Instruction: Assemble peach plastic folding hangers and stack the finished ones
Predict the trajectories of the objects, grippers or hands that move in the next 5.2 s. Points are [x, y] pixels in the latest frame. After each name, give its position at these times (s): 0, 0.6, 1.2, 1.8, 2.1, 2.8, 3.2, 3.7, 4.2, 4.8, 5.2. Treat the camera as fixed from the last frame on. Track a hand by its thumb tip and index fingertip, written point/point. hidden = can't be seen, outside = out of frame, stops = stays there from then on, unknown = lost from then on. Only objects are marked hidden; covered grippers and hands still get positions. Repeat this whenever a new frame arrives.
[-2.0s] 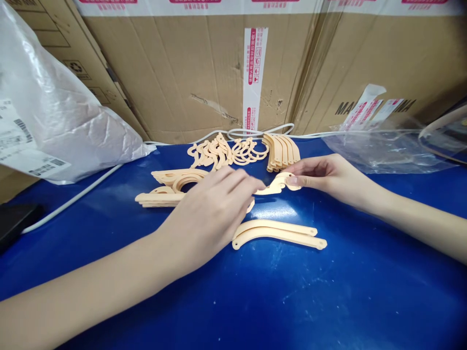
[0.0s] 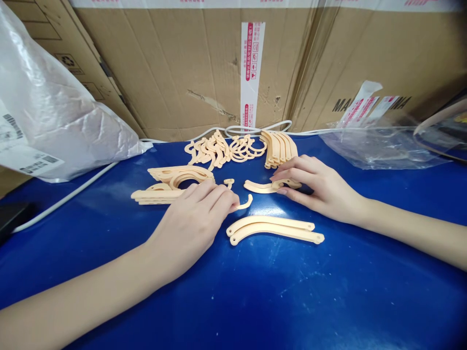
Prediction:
peach plastic hanger hook: [235, 199] [264, 242] [264, 242] [287, 168] [287, 168] [288, 169] [287, 176] stops
long peach hanger arm: [276, 229] [276, 229] [276, 229] [278, 238] [283, 242] [231, 205] [197, 234] [224, 228] [236, 213] [242, 207] [243, 208]
left hand: [234, 208]/[233, 207] [260, 276]/[260, 278] [263, 280]/[264, 281] [255, 257]/[237, 246] [247, 238]/[236, 237] [216, 170]/[221, 185] [231, 177]/[232, 204] [252, 239]/[226, 219] [246, 218]/[236, 219] [240, 216]/[246, 215] [239, 218]/[247, 216]
right hand: [283, 191]/[273, 184] [282, 231]/[263, 213] [272, 232]/[268, 231] [282, 184]/[281, 189] [281, 184]/[286, 192] [281, 184]/[286, 194] [280, 192]/[282, 202] [280, 193]/[282, 192] [280, 191]/[285, 186] [281, 190]/[282, 190] [282, 188]/[277, 169]

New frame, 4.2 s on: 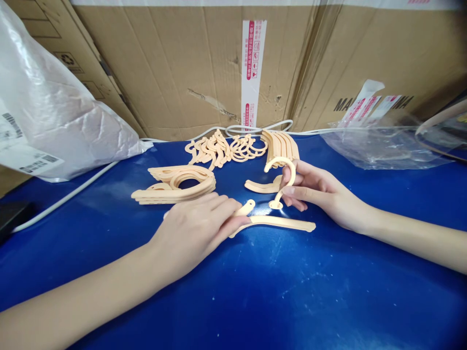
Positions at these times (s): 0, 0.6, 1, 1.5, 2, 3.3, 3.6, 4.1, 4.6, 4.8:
peach plastic hanger hook: [289, 173] [292, 174] [289, 174] [288, 178] [281, 187] [282, 180] [283, 176] [284, 177] stops
long peach hanger arm: [237, 213] [243, 207] [244, 208] [247, 213] [245, 216] [242, 210] [245, 203] [248, 207] stops
left hand: [247, 219]/[237, 219] [241, 216]/[246, 215] [240, 218]/[248, 216] [240, 223]/[253, 216] [244, 227]/[251, 214] [236, 220]/[239, 223] [238, 213]/[245, 211] [241, 216]/[244, 220] [241, 216]/[246, 214] [242, 214]/[245, 211]
right hand: [281, 191]/[287, 186] [283, 189]/[283, 189] [284, 188]/[279, 169] [281, 192]/[269, 170] [280, 188]/[269, 183] [279, 194]/[268, 167] [282, 186]/[272, 162] stops

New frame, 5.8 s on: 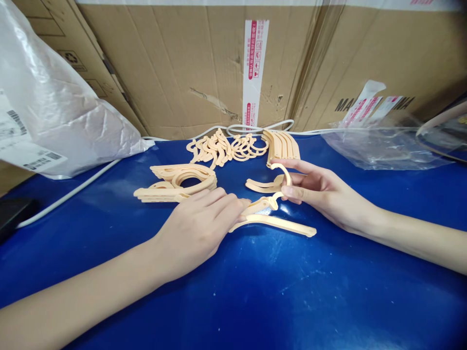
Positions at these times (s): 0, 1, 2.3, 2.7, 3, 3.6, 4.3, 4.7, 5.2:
left hand: [237, 212]/[245, 207] [232, 215]/[246, 211] [236, 215]/[245, 209] [237, 214]/[246, 209] [239, 216]/[246, 210] [247, 224]/[254, 215] [246, 221]/[253, 214] [245, 222]/[253, 211] [246, 221]/[251, 208]

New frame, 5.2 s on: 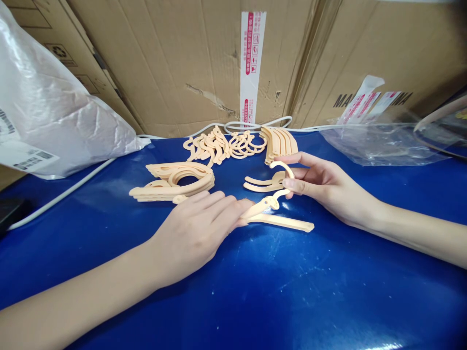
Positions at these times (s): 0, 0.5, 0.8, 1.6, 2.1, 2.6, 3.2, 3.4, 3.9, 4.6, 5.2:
peach plastic hanger hook: [290, 177] [291, 175] [293, 173] [293, 174] [287, 178] [241, 160] [241, 169] [245, 167] [246, 170] [251, 173] [252, 169]
long peach hanger arm: [254, 209] [255, 208] [255, 207] [255, 209] [262, 221] [217, 242] [210, 237] [210, 235] [210, 236] stops
long peach hanger arm: [272, 219] [272, 219] [272, 219] [272, 219] [272, 219] [277, 219] [276, 205] [279, 198] [272, 204] [271, 210] [270, 213]
left hand: [243, 220]/[248, 207] [242, 218]/[248, 207] [238, 217]/[246, 206] [245, 220]/[246, 208] [269, 227]/[264, 234] [261, 197]/[250, 206] [253, 200]/[252, 206] [253, 198]/[254, 203] [254, 193]/[264, 195] [256, 203]/[268, 203] [257, 202]/[267, 201]
right hand: [284, 184]/[275, 164] [285, 181]/[275, 160] [285, 180]/[275, 158] [286, 179]/[273, 158] [282, 207]/[267, 145] [273, 229]/[262, 213] [290, 205]/[277, 211] [285, 209]/[278, 204] [276, 212]/[260, 203] [277, 218]/[268, 206] [277, 221]/[274, 212]

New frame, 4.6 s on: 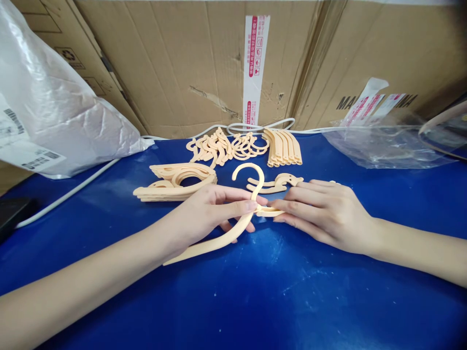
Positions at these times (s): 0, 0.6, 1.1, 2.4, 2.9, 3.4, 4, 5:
peach plastic hanger hook: [255, 174] [256, 170] [258, 170] [265, 184] [261, 181] [277, 175] [298, 178] [289, 184]
long peach hanger arm: [216, 243] [216, 240] [216, 239] [237, 238] [260, 221] [272, 222] [296, 192] [291, 196]
long peach hanger arm: [275, 212] [274, 215] [275, 215] [283, 183] [273, 181] [281, 161] [295, 165] [281, 177]
notched peach hanger extension: [275, 189] [275, 189] [275, 189] [275, 189] [275, 189] [275, 189] [266, 190] [263, 222]
notched peach hanger extension: [274, 183] [274, 183] [274, 183] [274, 183] [274, 183] [274, 183] [267, 183] [254, 205]
left hand: [260, 205]/[272, 205] [262, 204]/[272, 203] [261, 202]/[269, 202] [264, 216]/[257, 236] [264, 223]/[258, 243] [263, 227]/[258, 221] [269, 231]/[269, 193] [257, 226]/[250, 218]
right hand: [281, 220]/[272, 208] [281, 223]/[278, 214] [281, 224]/[279, 215] [281, 216]/[275, 203] [283, 215]/[268, 205] [294, 189]/[292, 189] [301, 171]/[307, 175] [296, 176]/[289, 183]

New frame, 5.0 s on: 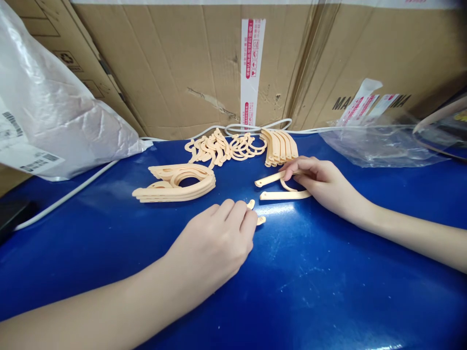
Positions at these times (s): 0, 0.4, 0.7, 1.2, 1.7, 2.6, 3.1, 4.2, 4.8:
long peach hanger arm: [287, 195] [280, 196] [270, 201] [274, 211] [273, 203] [273, 206] [273, 208] [270, 209] [270, 209]
long peach hanger arm: [277, 177] [273, 180] [274, 179] [291, 168] [293, 165] [290, 165] [289, 163] [285, 171] [284, 172]
notched peach hanger extension: [259, 221] [246, 232] [235, 241] [235, 238] [236, 239] [238, 238] [237, 239] [233, 244] [233, 244]
left hand: [253, 224]/[247, 218] [237, 224]/[250, 208] [245, 206]/[244, 191] [243, 207]/[247, 204] [247, 205]/[244, 213] [256, 205]/[251, 209] [255, 207]/[246, 219] [260, 216]/[237, 219] [255, 213]/[237, 223]
right hand: [292, 175]/[286, 183] [283, 190]/[279, 190] [273, 206]/[278, 204] [277, 217]/[278, 212] [275, 210]/[273, 202] [276, 214]/[272, 206] [276, 215]/[268, 204] [273, 215]/[261, 207] [274, 217]/[259, 208]

